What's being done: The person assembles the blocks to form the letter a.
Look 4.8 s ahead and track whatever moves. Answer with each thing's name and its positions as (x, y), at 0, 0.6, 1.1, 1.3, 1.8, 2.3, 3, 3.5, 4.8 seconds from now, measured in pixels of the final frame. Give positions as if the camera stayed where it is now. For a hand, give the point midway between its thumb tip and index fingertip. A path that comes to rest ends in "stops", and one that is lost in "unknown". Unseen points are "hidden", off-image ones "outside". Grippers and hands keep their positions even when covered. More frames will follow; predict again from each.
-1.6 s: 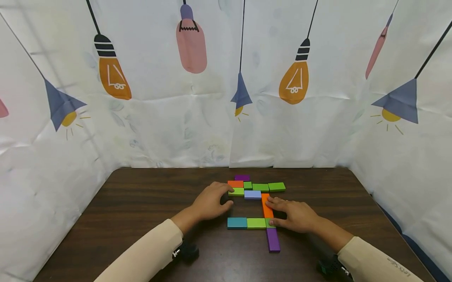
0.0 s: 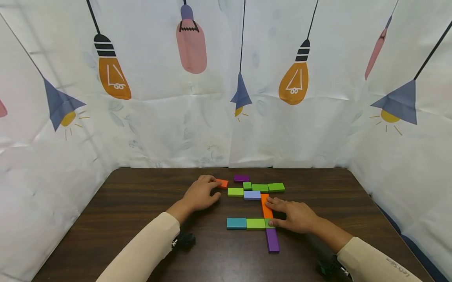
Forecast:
red-orange rectangular block: (222, 183) (217, 186) (217, 185) (217, 186) (216, 189) (218, 201) (221, 219) (221, 228) (223, 233)
left hand: (213, 190) (209, 193) (210, 191) (210, 190) (209, 193) (211, 204) (214, 224) (214, 232) (218, 228)

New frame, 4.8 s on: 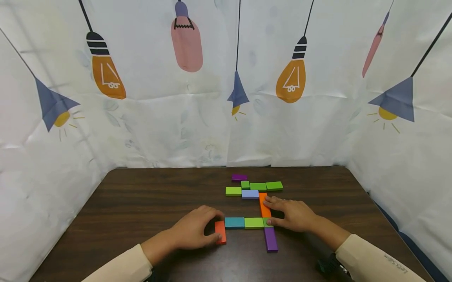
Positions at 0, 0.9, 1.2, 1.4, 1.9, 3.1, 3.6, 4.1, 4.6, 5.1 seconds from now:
purple rectangular block: (239, 177) (239, 177) (239, 177) (240, 178) (231, 179) (215, 186) (216, 192) (220, 205) (222, 218) (225, 229)
left hand: (215, 228) (226, 191) (229, 186) (230, 186) (223, 185) (208, 189) (208, 196) (212, 213) (214, 227) (217, 238)

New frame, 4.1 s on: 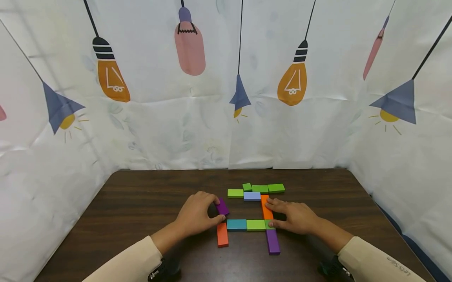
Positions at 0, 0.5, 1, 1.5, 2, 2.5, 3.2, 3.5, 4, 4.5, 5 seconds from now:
purple rectangular block: (222, 207) (225, 220) (227, 231) (229, 240) (231, 250) (230, 259) (232, 257) stops
left hand: (214, 214) (216, 228) (219, 239) (220, 251) (223, 261) (222, 270) (218, 261) (219, 259) (222, 257) (222, 269) (220, 269)

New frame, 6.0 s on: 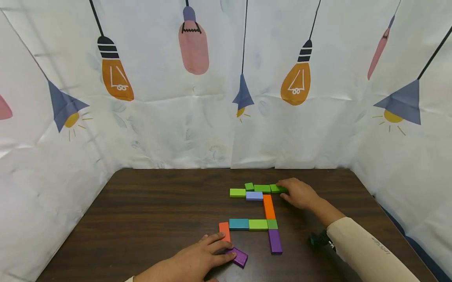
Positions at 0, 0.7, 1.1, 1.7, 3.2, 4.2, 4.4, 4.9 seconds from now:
green rectangular block: (278, 188) (280, 195) (273, 212) (266, 232) (261, 259) stops
right hand: (274, 192) (276, 200) (270, 218) (263, 238) (257, 267) (258, 221) (256, 202) (245, 189)

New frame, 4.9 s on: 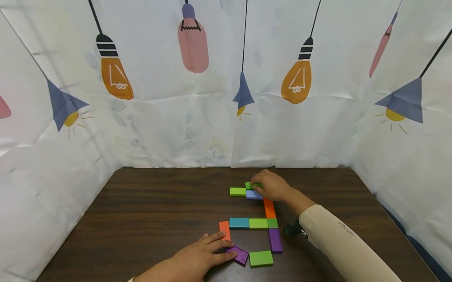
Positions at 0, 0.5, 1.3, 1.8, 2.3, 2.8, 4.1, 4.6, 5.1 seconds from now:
small green square block: (249, 186) (247, 184) (257, 177) (271, 192) (279, 210) (281, 223) (282, 260) stops
right hand: (246, 189) (242, 186) (251, 181) (267, 199) (276, 218) (278, 232) (279, 273) (277, 273) (276, 262)

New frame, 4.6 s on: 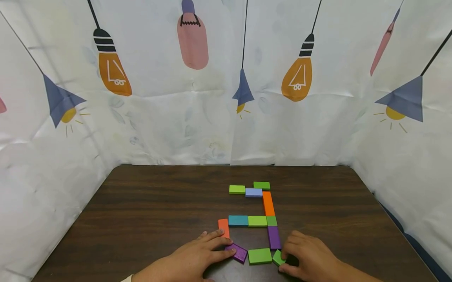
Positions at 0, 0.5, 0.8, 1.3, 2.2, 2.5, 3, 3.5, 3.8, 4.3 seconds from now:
green rectangular block: (262, 185) (262, 185) (262, 185) (262, 185) (266, 183) (273, 184) (284, 189) (291, 205) (293, 217) (294, 238)
right hand: (276, 271) (275, 260) (274, 232) (270, 196) (263, 188) (269, 188) (282, 195) (290, 213) (292, 226) (292, 248)

